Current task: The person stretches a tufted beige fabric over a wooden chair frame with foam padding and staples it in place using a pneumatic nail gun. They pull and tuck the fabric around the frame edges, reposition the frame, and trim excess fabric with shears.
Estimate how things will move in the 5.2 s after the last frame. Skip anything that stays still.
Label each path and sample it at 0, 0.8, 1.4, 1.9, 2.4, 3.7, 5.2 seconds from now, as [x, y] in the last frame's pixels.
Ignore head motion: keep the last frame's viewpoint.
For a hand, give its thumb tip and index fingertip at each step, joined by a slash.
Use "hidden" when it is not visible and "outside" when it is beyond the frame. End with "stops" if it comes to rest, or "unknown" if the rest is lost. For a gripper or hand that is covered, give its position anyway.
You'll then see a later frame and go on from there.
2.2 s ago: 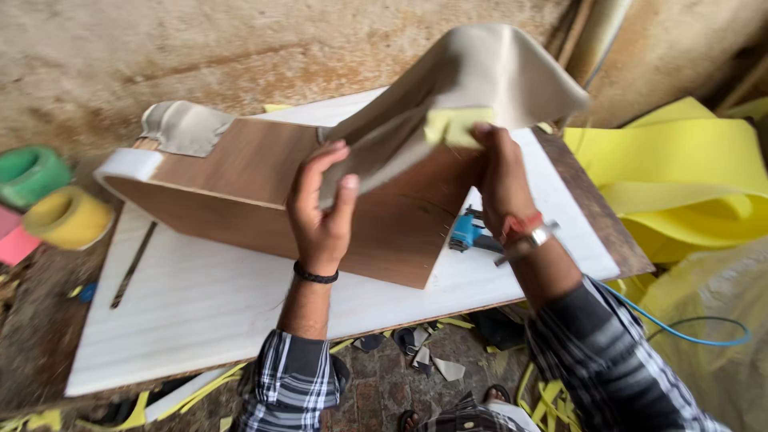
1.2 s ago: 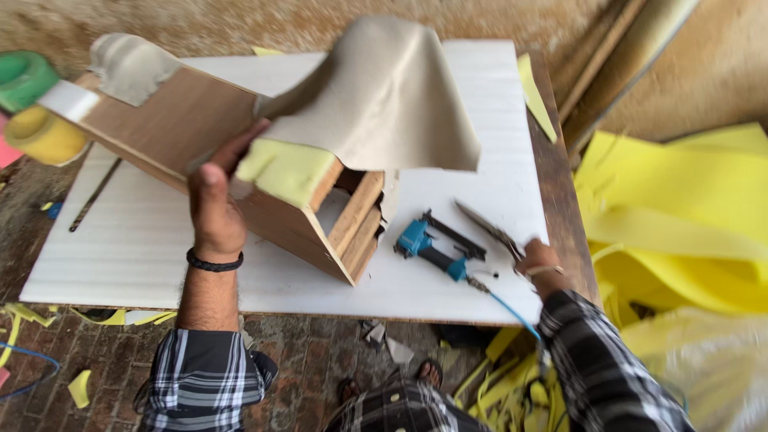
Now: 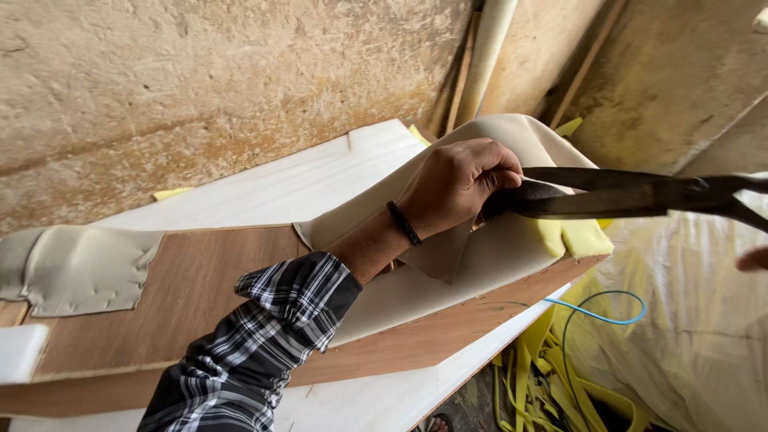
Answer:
wooden chair frame with foam padding: [348, 306] [348, 306] [348, 306] [348, 306] [348, 306] [348, 306] [502, 213]
tufted beige fabric: [462, 192] [452, 191] [442, 171] [436, 154] [414, 160] [441, 162] [454, 157]
large metal shears: hidden [556, 156] [488, 150] [452, 156] [425, 179] [383, 220] [453, 225]
left hand: [516, 180]/[512, 173] [505, 150]/[497, 146] [456, 108]/[453, 106] [395, 67]/[397, 62] [333, 48]/[340, 44] [10, 215]/[31, 195] [542, 193]/[541, 155]

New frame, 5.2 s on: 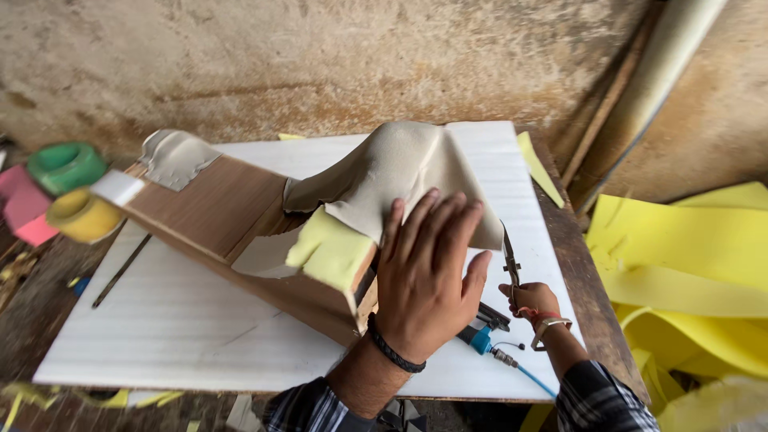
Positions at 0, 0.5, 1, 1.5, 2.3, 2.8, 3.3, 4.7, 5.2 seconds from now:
wooden chair frame with foam padding: [294, 240] [320, 180] [327, 235] stops
tufted beige fabric: [402, 174] [334, 195] [312, 199] [301, 225] [314, 207] [322, 208] [321, 206] [331, 200] [346, 196]
large metal shears: [511, 264] [465, 237] [487, 210] [487, 210] [487, 210] [487, 210] [487, 210] [487, 210] hidden
blue pneumatic staple gun: [482, 330] [482, 330] [482, 330] [482, 330] [482, 330] [482, 330] [428, 295] [464, 236] [474, 221]
left hand: [479, 257]/[474, 205] [341, 215]/[340, 196] [248, 200]/[237, 187] [321, 246]/[274, 260] [340, 199]/[306, 206] [326, 219]/[297, 209] [325, 222]/[288, 222] [355, 215]/[324, 209] [331, 193]/[333, 148]
right hand: [499, 286]/[508, 301] [451, 257]/[452, 247] [358, 194]/[329, 162] [350, 170]/[313, 181] [345, 182]/[318, 176] [377, 259]/[380, 249] [417, 315]/[423, 285] [424, 266]/[422, 251] [422, 249]/[414, 226]

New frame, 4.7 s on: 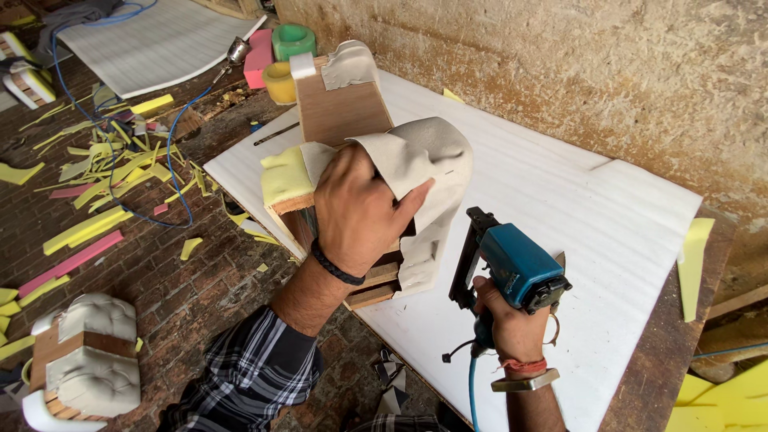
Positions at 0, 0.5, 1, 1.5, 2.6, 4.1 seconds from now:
tufted beige fabric: [420, 162] [436, 166] [433, 169] [428, 159] [423, 160] [421, 159]
blue pneumatic staple gun: [506, 266] [513, 253] [538, 256] [532, 252] [528, 264] [550, 219]
left hand: [431, 188]/[410, 166] [426, 157]/[449, 116] [410, 171]/[421, 173] [436, 174]/[432, 167] [387, 175]/[416, 185] [390, 208]/[405, 173]
right hand: [478, 280]/[487, 268] [483, 263]/[493, 239] [494, 264]/[506, 235] [481, 263]/[492, 234] [482, 273]/[492, 244] [489, 235]/[509, 219]

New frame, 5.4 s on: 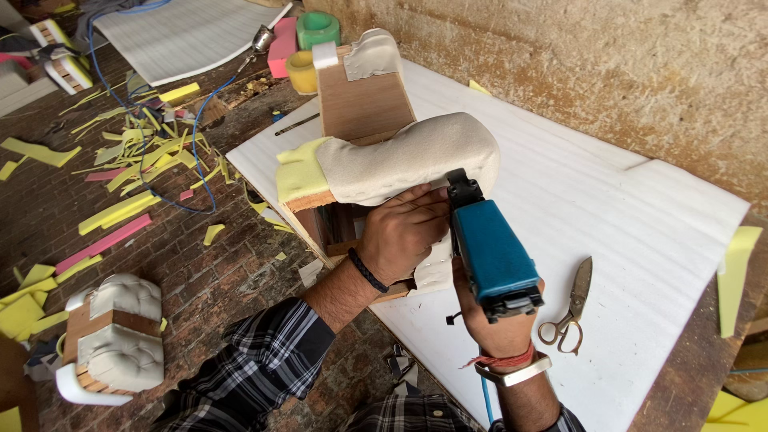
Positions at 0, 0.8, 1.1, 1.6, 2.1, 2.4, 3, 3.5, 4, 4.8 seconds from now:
tufted beige fabric: [420, 156] [424, 161] [416, 169] [427, 178] [429, 156] [412, 157] [421, 157] [421, 155] [423, 148] [421, 142]
large metal shears: [575, 307] [575, 307] [575, 307] [594, 315] [584, 295] [598, 246] [529, 166] [502, 171] [452, 174] [572, 238]
blue pneumatic staple gun: [490, 250] [533, 268] [512, 296] [499, 330] stops
left hand: [439, 215]/[448, 219] [436, 223]/[439, 239] [440, 230]/[440, 249] [469, 273]/[462, 253] [396, 180]/[403, 165] [435, 213]/[443, 209] [458, 234]/[468, 232] [450, 239]/[462, 236] [432, 252]/[448, 250] [395, 263]/[413, 248]
right hand: [458, 268]/[469, 258] [494, 277]/[511, 261] [495, 309]/[514, 290] [545, 330]/[566, 321] [585, 325]/[579, 342] [676, 297]/[630, 266] [592, 208]/[612, 185] [566, 208]/[592, 186] [520, 209]/[541, 188] [542, 263]/[549, 277]

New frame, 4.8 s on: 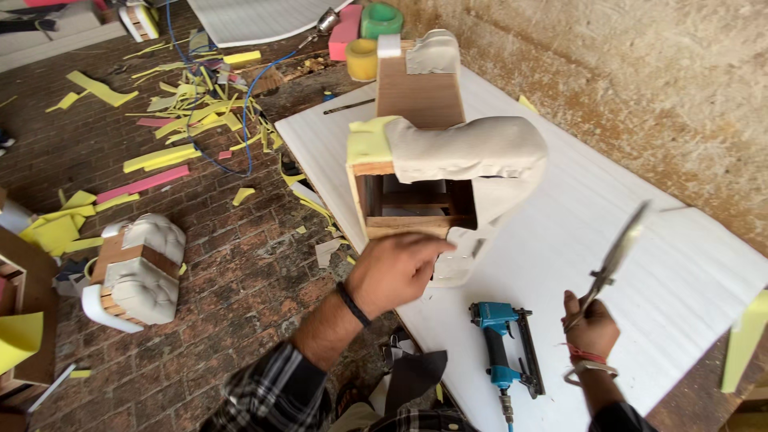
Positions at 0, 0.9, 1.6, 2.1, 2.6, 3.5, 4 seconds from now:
wooden chair frame with foam padding: [426, 156] [426, 156] [426, 156] [426, 156] [426, 156] [384, 133] [418, 193]
tufted beige fabric: [480, 150] [494, 161] [518, 171] [529, 170] [510, 168] [421, 153] [477, 218]
large metal shears: [604, 274] [559, 326] stops
blue pneumatic staple gun: [505, 344] [502, 333] [540, 296] [533, 280] [527, 348] [520, 363] [514, 374]
left hand: [430, 258]/[450, 248] [448, 189]/[445, 132] [454, 174]/[485, 143] [462, 175]/[491, 145] [447, 166]/[472, 138] [336, 280]/[311, 243] [399, 353]/[404, 303]
right hand: [566, 292]/[569, 307] [476, 350]/[502, 338] [503, 300]/[518, 290] [506, 286]/[523, 272] [505, 346]/[535, 338] [411, 197]/[378, 151] [463, 304]/[479, 285]

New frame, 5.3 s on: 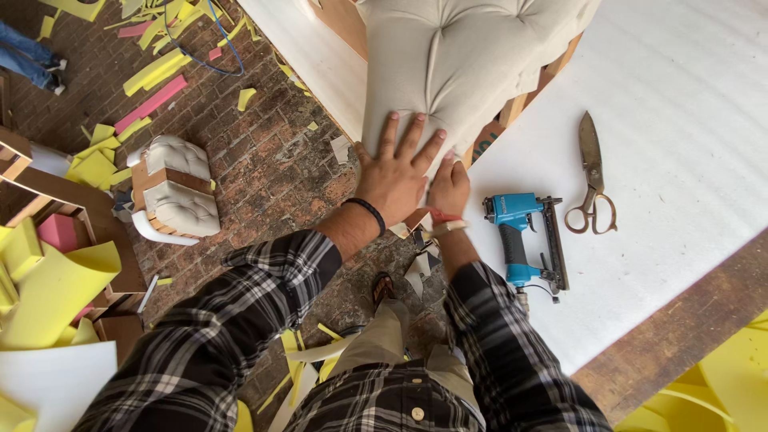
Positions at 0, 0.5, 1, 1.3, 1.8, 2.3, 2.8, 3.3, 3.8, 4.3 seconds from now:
tufted beige fabric: [450, 66] [441, 64] [441, 68] [441, 70] [434, 84] [429, 95] [448, 41] [447, 48] [444, 48] [452, 39]
blue pneumatic staple gun: [524, 238] [511, 214] [442, 213] [440, 214] [432, 252] [441, 227] [486, 231] [468, 198] [467, 202] [485, 216]
left hand: [424, 182]/[440, 133] [413, 176]/[432, 126] [408, 174]/[428, 125] [408, 183]/[428, 127] [401, 163]/[425, 126] [400, 161]/[426, 127] [435, 144]/[442, 101] [438, 122]/[452, 85] stops
right hand: [454, 153]/[444, 158] [496, 231]/[524, 212] [456, 199]/[454, 214] [450, 202]/[452, 217] [442, 229]/[425, 235] [438, 220]/[432, 229] [476, 233]/[474, 230] [472, 215]/[457, 176] [473, 215]/[465, 179] [488, 231]/[493, 194]

